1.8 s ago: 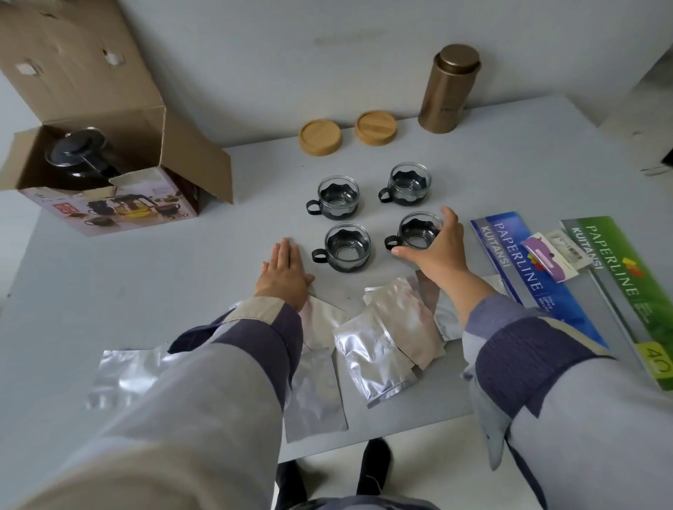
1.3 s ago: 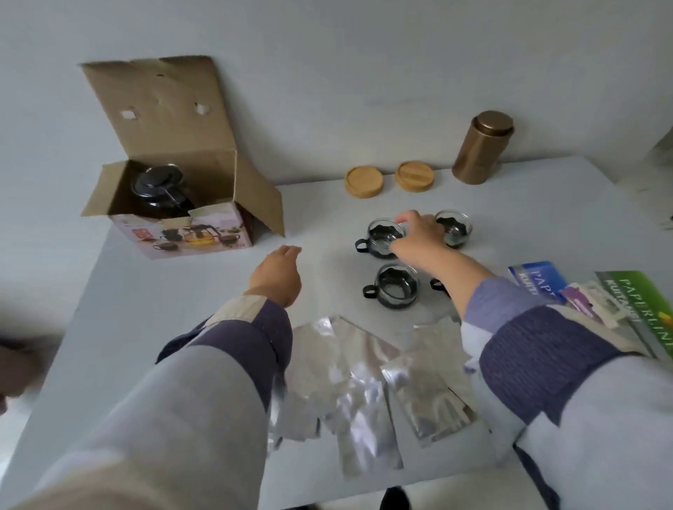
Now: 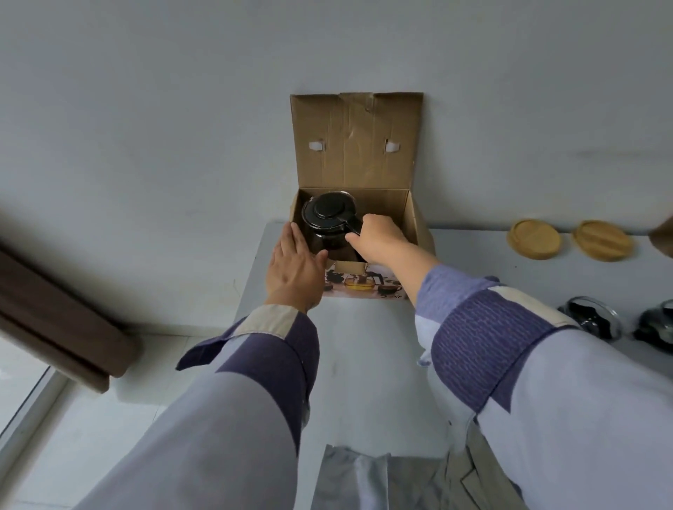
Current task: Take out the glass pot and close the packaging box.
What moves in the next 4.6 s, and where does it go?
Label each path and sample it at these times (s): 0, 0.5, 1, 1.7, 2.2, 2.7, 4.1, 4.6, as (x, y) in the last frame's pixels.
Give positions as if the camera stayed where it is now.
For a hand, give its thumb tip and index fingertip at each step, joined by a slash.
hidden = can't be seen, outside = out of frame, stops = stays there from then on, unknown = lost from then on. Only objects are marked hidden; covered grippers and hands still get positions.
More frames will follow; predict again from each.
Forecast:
red cardboard packaging box: (357, 242) (357, 242) (357, 242) (357, 242) (328, 248) (306, 245) (317, 242) (314, 242)
glass teapot with black lid and handle: (330, 221) (413, 176) (484, 246) (489, 261) (482, 257) stops
left hand: (322, 247)/(291, 222) (323, 249)/(291, 223) (323, 249)/(292, 224) (322, 248)/(291, 224) (293, 256)/(265, 228) (282, 256)/(250, 224) (277, 234)/(267, 210) (274, 236)/(259, 218)
right hand: (347, 232)/(356, 234) (436, 176)/(444, 185) (495, 251)/(504, 260) (492, 270)/(525, 270) (408, 256)/(411, 256) (385, 240)/(367, 237) (361, 171)/(380, 157) (372, 207)/(369, 184)

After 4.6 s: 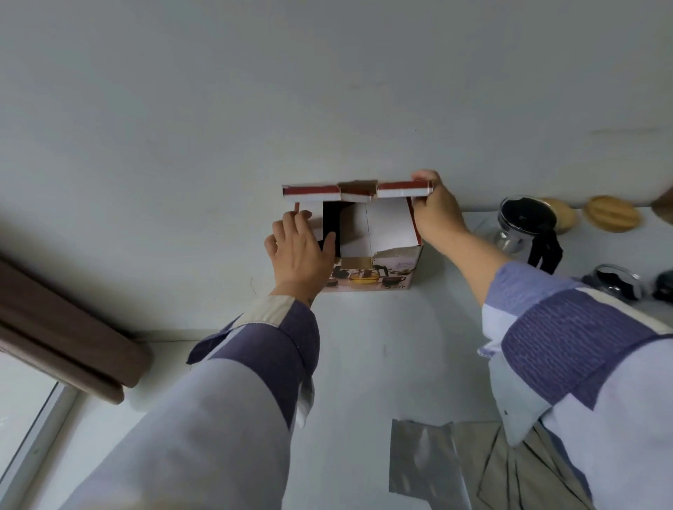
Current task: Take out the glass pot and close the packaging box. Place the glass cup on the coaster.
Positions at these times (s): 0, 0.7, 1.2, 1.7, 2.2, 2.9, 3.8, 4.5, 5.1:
red cardboard packaging box: (360, 233) (356, 232) (353, 233) (355, 233) (356, 234) (355, 235) (356, 212) (362, 215) (362, 215)
left hand: (326, 230)/(307, 214) (305, 244)/(309, 217) (306, 246)/(305, 224) (319, 246)/(311, 219) (318, 247)/(311, 217) (319, 249)/(312, 219) (313, 234)/(314, 194) (534, 315)/(540, 291) (563, 320)/(552, 300)
right hand: (418, 196)/(412, 174) (418, 236)/(406, 211) (406, 261)/(406, 220) (367, 259)/(362, 237) (367, 265)/(363, 255) (362, 249)/(367, 231) (409, 211)/(412, 193) (631, 213)/(602, 218) (589, 235)/(584, 232)

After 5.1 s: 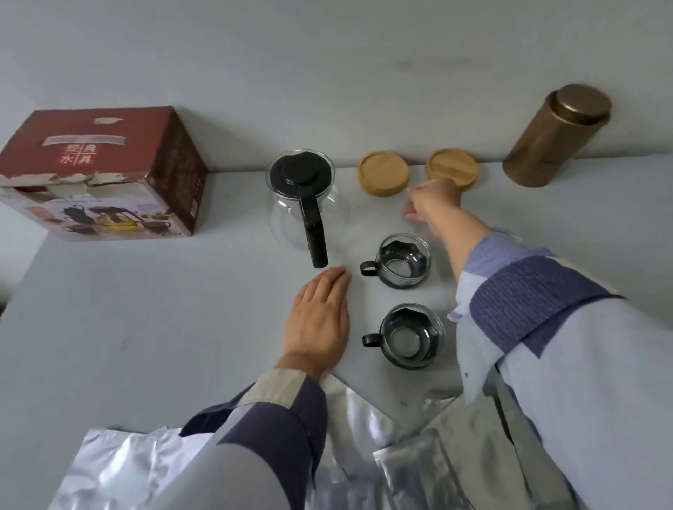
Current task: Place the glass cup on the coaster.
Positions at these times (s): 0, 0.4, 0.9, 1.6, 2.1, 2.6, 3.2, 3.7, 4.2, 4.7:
glass cup with black handle: (410, 336) (410, 336) (410, 336) (410, 336) (410, 335) (416, 307) (390, 163) (386, 162) stops
round wooden coaster: (383, 171) (383, 171) (391, 206) (394, 227) stops
right hand: (410, 195)/(406, 192) (400, 180)/(404, 185) (424, 204)/(417, 208) (430, 217)/(432, 209) (375, 357)/(443, 304) (384, 330)/(435, 287) (367, 178)/(404, 149) (364, 178)/(410, 142) (390, 228)/(419, 190) (379, 276)/(425, 246)

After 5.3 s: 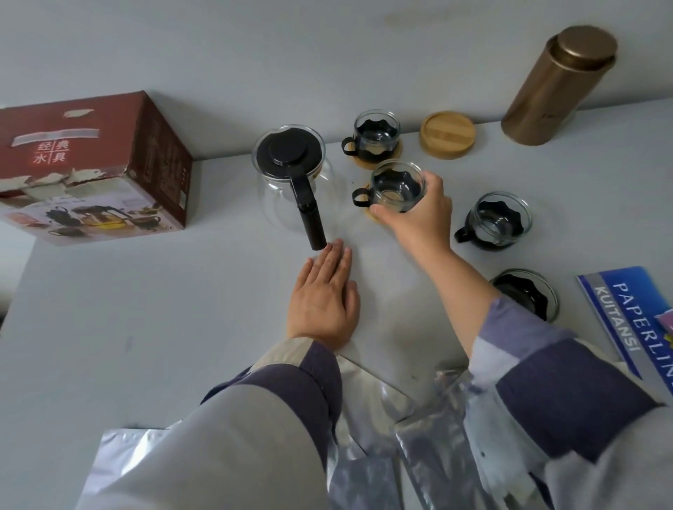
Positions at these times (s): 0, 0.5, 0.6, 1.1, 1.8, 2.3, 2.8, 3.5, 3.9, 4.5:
glass cup with black handle: (524, 297) (524, 297) (524, 297) (524, 297) (524, 297) (524, 297) (524, 297) (524, 297) (523, 303) (499, 146)
round striped wooden coaster: (448, 132) (448, 132) (448, 132) (448, 132) (448, 133) (465, 154) (472, 184) stops
left hand: (351, 280)/(345, 246) (352, 280)/(346, 246) (352, 279)/(346, 245) (376, 267)/(364, 231) (405, 264)/(379, 229) stops
right hand: (372, 206)/(415, 176) (371, 206)/(422, 171) (375, 207)/(432, 167) (459, 163)/(477, 134) (468, 139)/(462, 139) (481, 148)/(487, 148) (489, 176)/(484, 176) (536, 338)/(534, 268) (500, 336)/(516, 277) (477, 176)/(497, 128)

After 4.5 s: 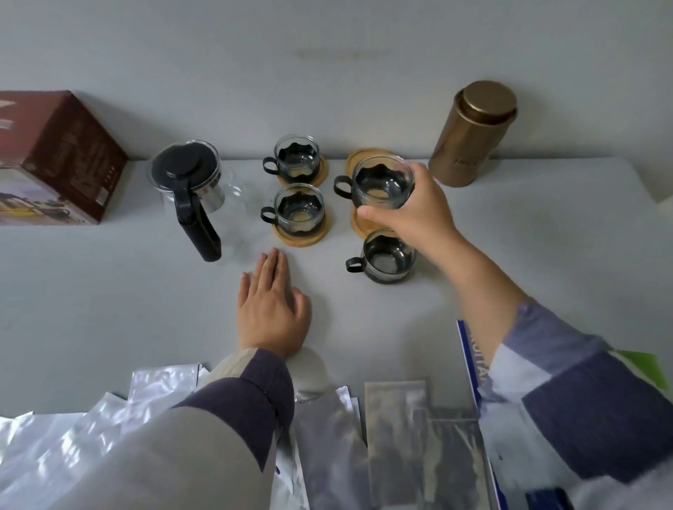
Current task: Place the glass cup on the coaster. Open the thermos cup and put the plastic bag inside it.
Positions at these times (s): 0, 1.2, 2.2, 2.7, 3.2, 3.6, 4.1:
glass cup with black handle: (381, 184) (372, 157) stops
glass cup with black handle: (387, 257) (387, 257) (384, 205) stops
bronze thermos lid: (488, 101) (488, 101) (488, 101) (488, 101) (488, 101) (475, 104) (472, 106)
left hand: (297, 287)/(279, 249) (295, 289)/(280, 251) (295, 287)/(279, 250) (296, 288)/(281, 250) (344, 209)/(328, 175) (476, 156)/(438, 116) (493, 143)/(460, 108)
right hand: (358, 209)/(390, 166) (369, 270)/(411, 214) (363, 224)/(396, 190) (371, 235)/(415, 186) (480, 140)/(483, 111) (471, 92)/(472, 72) (465, 94)/(469, 84)

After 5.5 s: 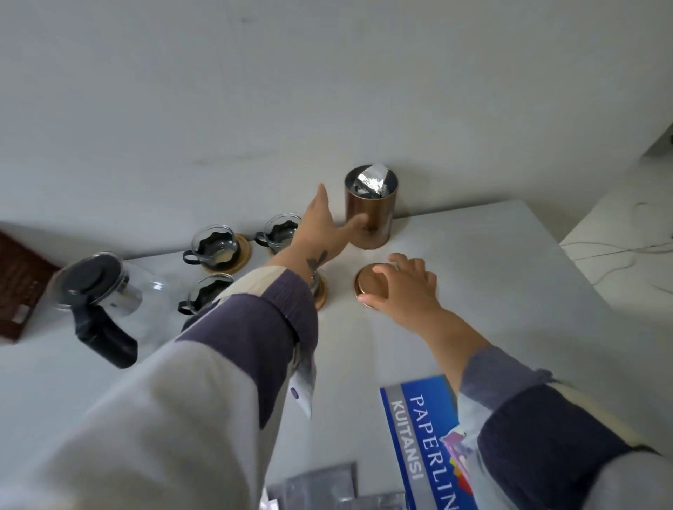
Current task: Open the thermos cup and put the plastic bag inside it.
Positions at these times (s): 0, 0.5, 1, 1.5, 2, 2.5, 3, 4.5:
bunch of silver plastic bags: (321, 491) (321, 491) outside outside outside (163, 501) (156, 503) outside
left hand: (366, 216)/(320, 185) (279, 447)/(270, 385) outside outside outside outside outside outside
right hand: (358, 295)/(373, 269) (351, 500)/(332, 412) outside/(310, 496) outside outside outside outside outside

